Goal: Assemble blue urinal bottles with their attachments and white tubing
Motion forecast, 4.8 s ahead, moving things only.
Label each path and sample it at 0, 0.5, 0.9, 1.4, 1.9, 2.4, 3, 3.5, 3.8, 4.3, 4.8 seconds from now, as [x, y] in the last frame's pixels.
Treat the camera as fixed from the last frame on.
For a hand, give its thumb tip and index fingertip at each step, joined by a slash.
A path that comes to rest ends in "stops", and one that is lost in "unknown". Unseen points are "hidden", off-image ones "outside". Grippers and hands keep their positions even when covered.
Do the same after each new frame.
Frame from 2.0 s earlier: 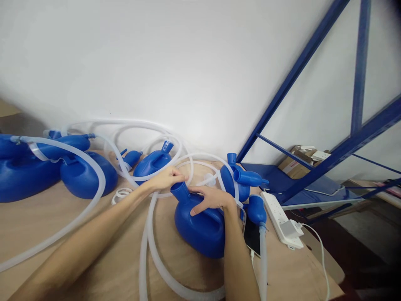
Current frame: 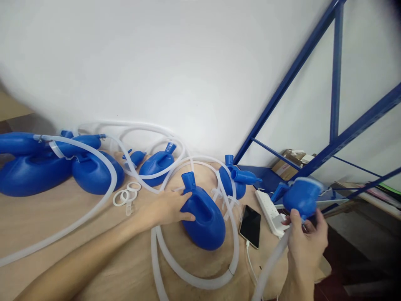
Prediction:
blue funnel attachment: [301, 197] [181, 156] [175, 162] [178, 163] [175, 165] [181, 167] [182, 171] [185, 164] [185, 164] [180, 166] [180, 171]
long white tubing: [175, 268] [168, 259] [165, 250] [165, 244] [166, 248] [168, 248] [173, 246] [171, 244] [172, 245] [172, 246] [172, 248]
white ring with clear lid: [310, 181] [171, 138] [161, 152] [161, 155] [158, 154] [164, 159] [163, 163] [171, 154] [170, 155] [166, 158] [126, 192]
left hand: [194, 217]/[193, 194] [177, 152]/[174, 146] [172, 159]/[167, 145] [173, 154]/[166, 158] [168, 150]/[162, 154] [170, 152]/[166, 157] [166, 149]/[166, 166] [172, 172]/[173, 157] [175, 174]/[177, 157] [171, 175]/[175, 160] [145, 170]/[147, 157]
right hand: [290, 206]/[314, 206] [201, 172]/[194, 157] [193, 171]/[189, 163] [202, 165]/[198, 164] [202, 173]/[191, 173] [182, 181]/[189, 155] [180, 182]/[192, 165] [184, 172]/[192, 163] [182, 175]/[190, 162] [179, 174]/[185, 166] [179, 182]/[186, 166]

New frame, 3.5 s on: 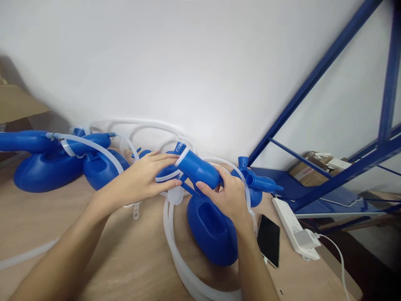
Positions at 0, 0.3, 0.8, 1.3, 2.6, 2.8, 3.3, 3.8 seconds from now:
blue funnel attachment: [199, 171] [198, 171] [192, 172] [193, 177] [197, 175] [191, 177] [186, 174] [167, 160]
long white tubing: [182, 268] [183, 268] [183, 268] [183, 270] [187, 272] [187, 271] [189, 267] [192, 268]
white ring with clear lid: [182, 156] [180, 158] [176, 160] [134, 195] [156, 208] stops
left hand: [183, 179]/[184, 161] [186, 181]/[188, 160] [182, 181]/[186, 163] [154, 173]/[156, 158] [154, 189]/[156, 177] [172, 190]/[178, 160] [187, 175]/[177, 147] [172, 164]/[160, 147]
right hand: [196, 179]/[205, 168] [194, 182]/[203, 167] [191, 180]/[196, 170] [190, 188]/[198, 170] [210, 194]/[209, 165] [209, 193]/[204, 166] [204, 190]/[202, 164] [266, 173]/[268, 183]

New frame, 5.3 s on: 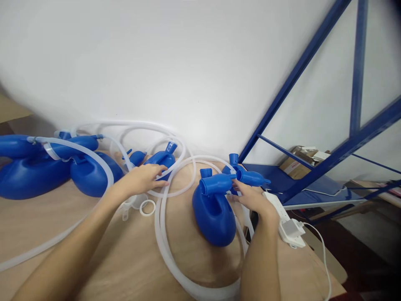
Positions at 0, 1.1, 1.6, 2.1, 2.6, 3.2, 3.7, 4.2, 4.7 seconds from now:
blue urinal bottle: [159, 164] [153, 172] [174, 163] [179, 196] [184, 202] [182, 210] stops
long white tubing: [153, 128] [139, 127] [140, 120] [143, 124] [149, 126] stops
left hand: [166, 178]/[164, 168] [146, 159]/[149, 157] [138, 158]/[151, 138] [164, 166]/[176, 160] [171, 172]/[175, 174] [170, 167]/[168, 171] [168, 164]/[167, 171] [166, 163]/[167, 168] [165, 159]/[164, 156]
right hand: [230, 193]/[226, 181] [152, 160]/[156, 153] [168, 157]/[171, 141] [171, 180]/[169, 166] [175, 191]/[171, 174] [176, 197]/[170, 179] [172, 202]/[169, 180] [169, 202]/[167, 184] [186, 209]/[173, 188]

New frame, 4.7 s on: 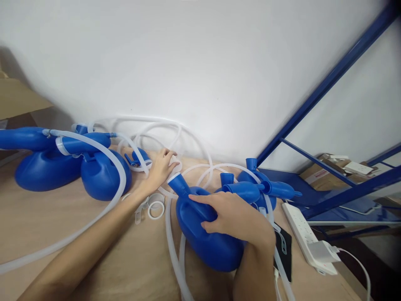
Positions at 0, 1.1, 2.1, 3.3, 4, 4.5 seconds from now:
blue urinal bottle: [207, 228] [205, 247] [220, 238] [220, 233] [216, 236] [214, 233]
white plastic ring: [175, 175] [156, 186] [148, 183] [158, 191] hidden hidden
left hand: [179, 160]/[178, 156] [176, 183]/[159, 190] [172, 175]/[147, 183] [162, 195]/[161, 197] [166, 175]/[163, 169] [155, 164]/[148, 153]
right hand: [205, 223]/[190, 195] [214, 215]/[196, 195] [229, 230]/[213, 203] [223, 225]/[212, 199] [224, 240]/[209, 204] [223, 237]/[207, 196]

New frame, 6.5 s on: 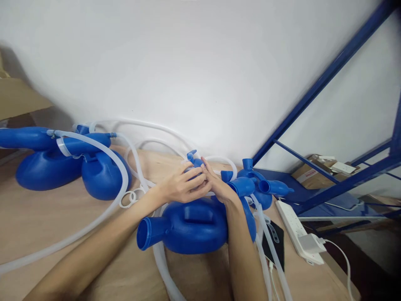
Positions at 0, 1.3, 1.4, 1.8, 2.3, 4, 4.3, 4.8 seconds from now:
blue funnel attachment: [196, 164] [198, 165] [197, 167] [190, 170] [188, 172] [199, 162] [193, 163] [191, 154]
white ring with clear lid: hidden [190, 167] [187, 169] [177, 175] [175, 180] hidden [142, 213] [142, 213]
left hand: [203, 184]/[210, 184] [178, 159]/[184, 148] [174, 155]/[180, 144] [190, 159]/[186, 160] [174, 167]/[169, 171] unknown
right hand: [200, 162]/[199, 157] [202, 159]/[200, 159] [201, 159]/[199, 158] [192, 166]/[195, 154] [187, 172]/[192, 159] [203, 160]/[215, 148] [194, 165]/[205, 148] [216, 158]/[207, 148]

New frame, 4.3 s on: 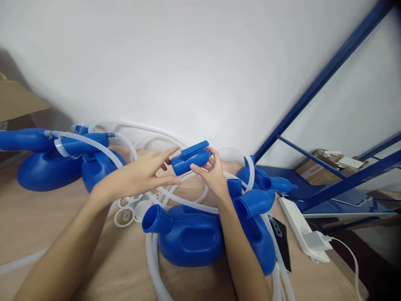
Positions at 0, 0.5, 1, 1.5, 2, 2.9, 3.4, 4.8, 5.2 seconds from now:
blue funnel attachment: [190, 161] [186, 152] [196, 162] [194, 162] [187, 159] [191, 155] [189, 146] [221, 224] [224, 229]
long white tubing: [157, 130] [157, 131] [159, 132] [157, 131] [154, 131] [152, 131] [152, 133] [163, 136] [163, 136]
left hand: [178, 178]/[180, 151] [175, 163]/[178, 146] [178, 163]/[193, 162] [176, 171]/[184, 159] [175, 173]/[172, 155] [188, 174]/[185, 150] [185, 164]/[186, 158] [184, 235]/[198, 203] [186, 233]/[190, 218]
right hand: [192, 163]/[204, 146] [214, 155]/[206, 145] [222, 150]/[224, 154] [220, 153]/[223, 149] [219, 155]/[218, 152] [217, 106]/[214, 120] [224, 109]/[226, 104] [226, 187]/[208, 192] [241, 220]/[231, 201]

